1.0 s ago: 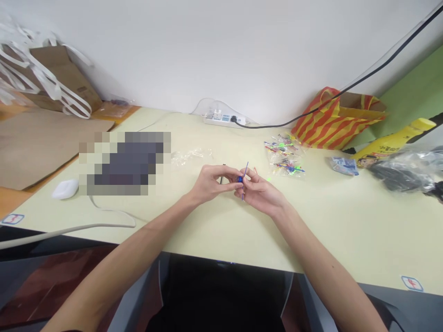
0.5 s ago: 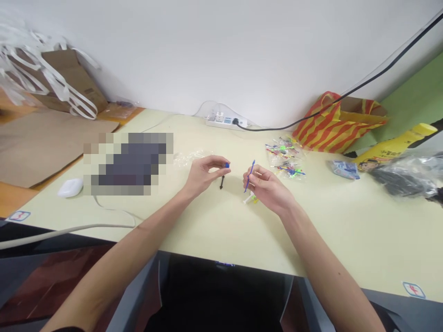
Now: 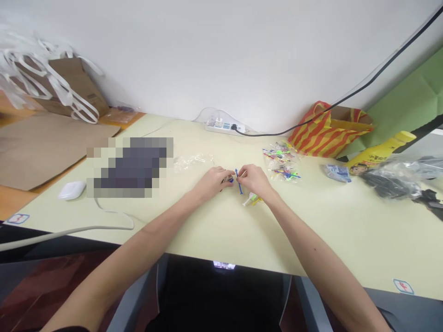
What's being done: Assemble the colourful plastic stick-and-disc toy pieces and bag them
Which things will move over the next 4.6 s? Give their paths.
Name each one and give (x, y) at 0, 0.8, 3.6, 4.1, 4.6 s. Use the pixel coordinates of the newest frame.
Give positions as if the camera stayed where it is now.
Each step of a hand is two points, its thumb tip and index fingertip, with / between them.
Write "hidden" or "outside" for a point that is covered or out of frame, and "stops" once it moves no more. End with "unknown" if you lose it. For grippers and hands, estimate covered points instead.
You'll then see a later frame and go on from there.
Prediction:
blue plastic stick: (239, 182) (226, 180) stops
white plastic stick: (248, 201) (248, 201) hidden hidden (242, 181)
white plastic disc: hidden (252, 194) hidden hidden (242, 180)
left hand: (233, 184)/(235, 177) (238, 190)/(239, 183) (246, 201)/(248, 200) (247, 197)/(248, 199) (244, 185)/(241, 179)
right hand: (239, 180)/(238, 177) (256, 187)/(255, 190) unknown

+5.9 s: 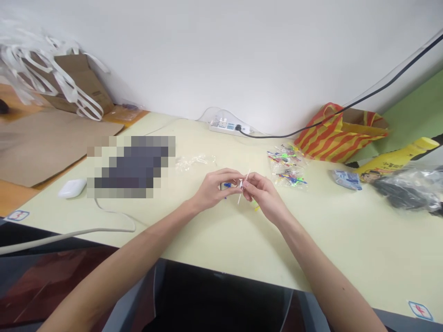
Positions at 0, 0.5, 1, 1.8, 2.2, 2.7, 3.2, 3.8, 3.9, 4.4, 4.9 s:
white plastic stick: (243, 187) (247, 195) (247, 195) (245, 191) (241, 194) (247, 190) hidden hidden hidden hidden (236, 192)
white plastic disc: (240, 184) (244, 192) (245, 192) (236, 186) hidden hidden hidden hidden hidden hidden hidden
red plastic stick: (263, 187) (263, 187) (263, 187) (263, 187) (263, 187) (264, 185) (266, 184) (257, 185) (255, 185) (244, 184) (241, 180)
red plastic disc: (262, 186) (262, 186) (262, 186) (262, 186) (262, 186) (264, 185) (266, 187) (253, 183) (249, 183) (243, 183) (239, 180)
left hand: (243, 192)/(247, 182) (244, 196)/(247, 190) (245, 193)/(244, 188) (238, 189)/(239, 185) (242, 192)/(245, 185) (243, 194)/(247, 188) (242, 191)/(245, 192) (247, 188)/(251, 178) (248, 188)/(249, 180) (244, 187)/(246, 182) (239, 183)/(242, 179)
right hand: (242, 182)/(245, 186) (247, 188)/(248, 193) (248, 189)/(249, 191) (246, 189)/(245, 188) (264, 174)/(262, 178) (261, 189)/(263, 188) (270, 192)/(265, 189) (264, 184)/(262, 184) (259, 186)/(256, 187) (249, 193)/(245, 187) (248, 201)/(257, 208)

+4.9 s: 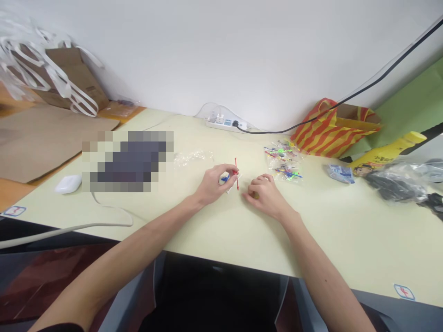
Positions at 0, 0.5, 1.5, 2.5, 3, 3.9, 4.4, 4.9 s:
red plastic stick: (237, 173) (241, 179) (244, 185) (253, 185) (255, 188) (246, 190) (245, 195) (244, 194)
red plastic disc: (235, 172) (239, 176) (244, 182) (251, 185) (246, 184) (241, 182) hidden hidden
green plastic stick: (261, 191) (261, 191) (261, 191) (261, 191) (261, 191) (261, 191) (261, 191) (270, 188)
left hand: (235, 176)/(238, 173) (240, 182)/(241, 177) (244, 188)/(244, 181) (249, 186)/(254, 185) (245, 186)/(251, 185) (244, 187)/(248, 181) (247, 193)/(245, 195) (247, 193)/(243, 189)
right hand: (244, 195)/(253, 201) (252, 181)/(251, 184) (245, 187)/(245, 182) (251, 188)/(256, 183) (252, 193)/(256, 185) (268, 175)/(266, 179) (264, 189)/(267, 190) (261, 189)/(261, 191)

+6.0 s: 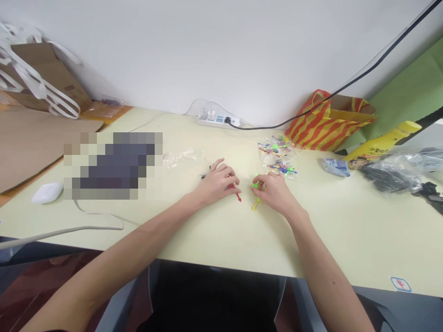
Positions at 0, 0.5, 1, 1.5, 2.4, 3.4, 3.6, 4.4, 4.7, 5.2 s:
green plastic stick: (260, 189) (259, 188) (252, 181) (245, 193) (250, 194) (258, 186) (261, 184) (247, 189) (245, 192) (246, 194)
green plastic disc: (257, 185) (256, 185) (250, 178) (248, 182) (244, 188) (241, 185) stops
left hand: (240, 191)/(236, 188) (239, 190)/(236, 190) (239, 185)/(243, 177) (240, 188)/(247, 184) (242, 192)/(246, 188) (242, 190)/(246, 184) (242, 187)/(245, 177) (243, 191)/(246, 184) (242, 189)/(245, 183) (244, 189)/(250, 179)
right hand: (254, 188)/(252, 187) (254, 188)/(252, 187) (248, 181)/(248, 178) (240, 186)/(244, 180) (244, 193)/(246, 183) (252, 187)/(256, 178) (255, 179)/(257, 176) (251, 184)/(248, 187) (250, 186)/(244, 187) (264, 182)/(266, 188)

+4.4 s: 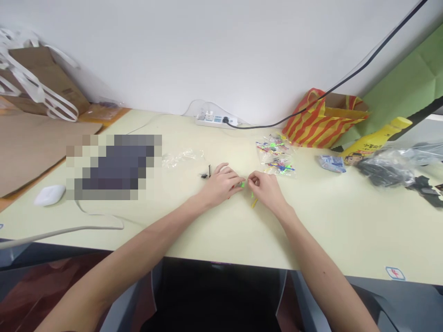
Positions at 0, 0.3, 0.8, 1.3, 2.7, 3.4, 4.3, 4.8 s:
yellow plastic stick: (254, 201) (254, 201) (254, 201) (257, 198) (244, 184) (245, 187) (244, 184) (248, 185)
yellow plastic disc: (260, 196) (260, 196) (260, 196) (259, 197) (245, 184) stops
left hand: (242, 188)/(245, 182) (241, 187)/(244, 181) (243, 186)/(249, 177) (247, 192)/(253, 185) (248, 190)/(249, 183) (245, 188)/(252, 176) (245, 187)/(248, 181) (249, 190)/(250, 182)
right hand: (250, 181)/(247, 185) (249, 184)/(243, 185) (263, 180)/(265, 185) (262, 188)/(264, 190) (248, 178)/(245, 184) (247, 179)/(244, 182) (246, 182)/(248, 182) (250, 183)/(250, 182)

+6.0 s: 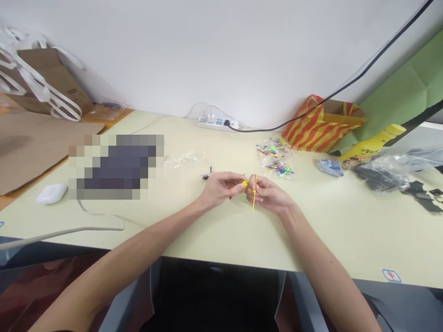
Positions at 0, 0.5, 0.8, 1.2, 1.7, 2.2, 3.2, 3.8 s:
yellow plastic stick: (255, 192) (263, 182) (267, 187) (267, 187) hidden hidden (262, 191) (262, 191)
yellow plastic disc: (245, 184) (247, 178) (258, 184) (257, 184) (255, 184) hidden hidden hidden
black plastic stick: (211, 172) (211, 172) (211, 172) (211, 172) (211, 172) (208, 177) (207, 170) (224, 171)
left hand: (246, 187)/(247, 181) (248, 183)/(250, 178) (259, 188)/(259, 185) (262, 189)/(263, 180) (202, 154)/(203, 155) (211, 176)/(214, 177) (205, 177)/(211, 176) (226, 174)/(224, 162)
right hand: (256, 188)/(256, 191) (261, 181)/(261, 181) (263, 184)/(264, 185) (265, 183)/(266, 184) (257, 170)/(253, 171) (232, 178)/(228, 178) (231, 180)/(227, 182) (228, 178)/(226, 177)

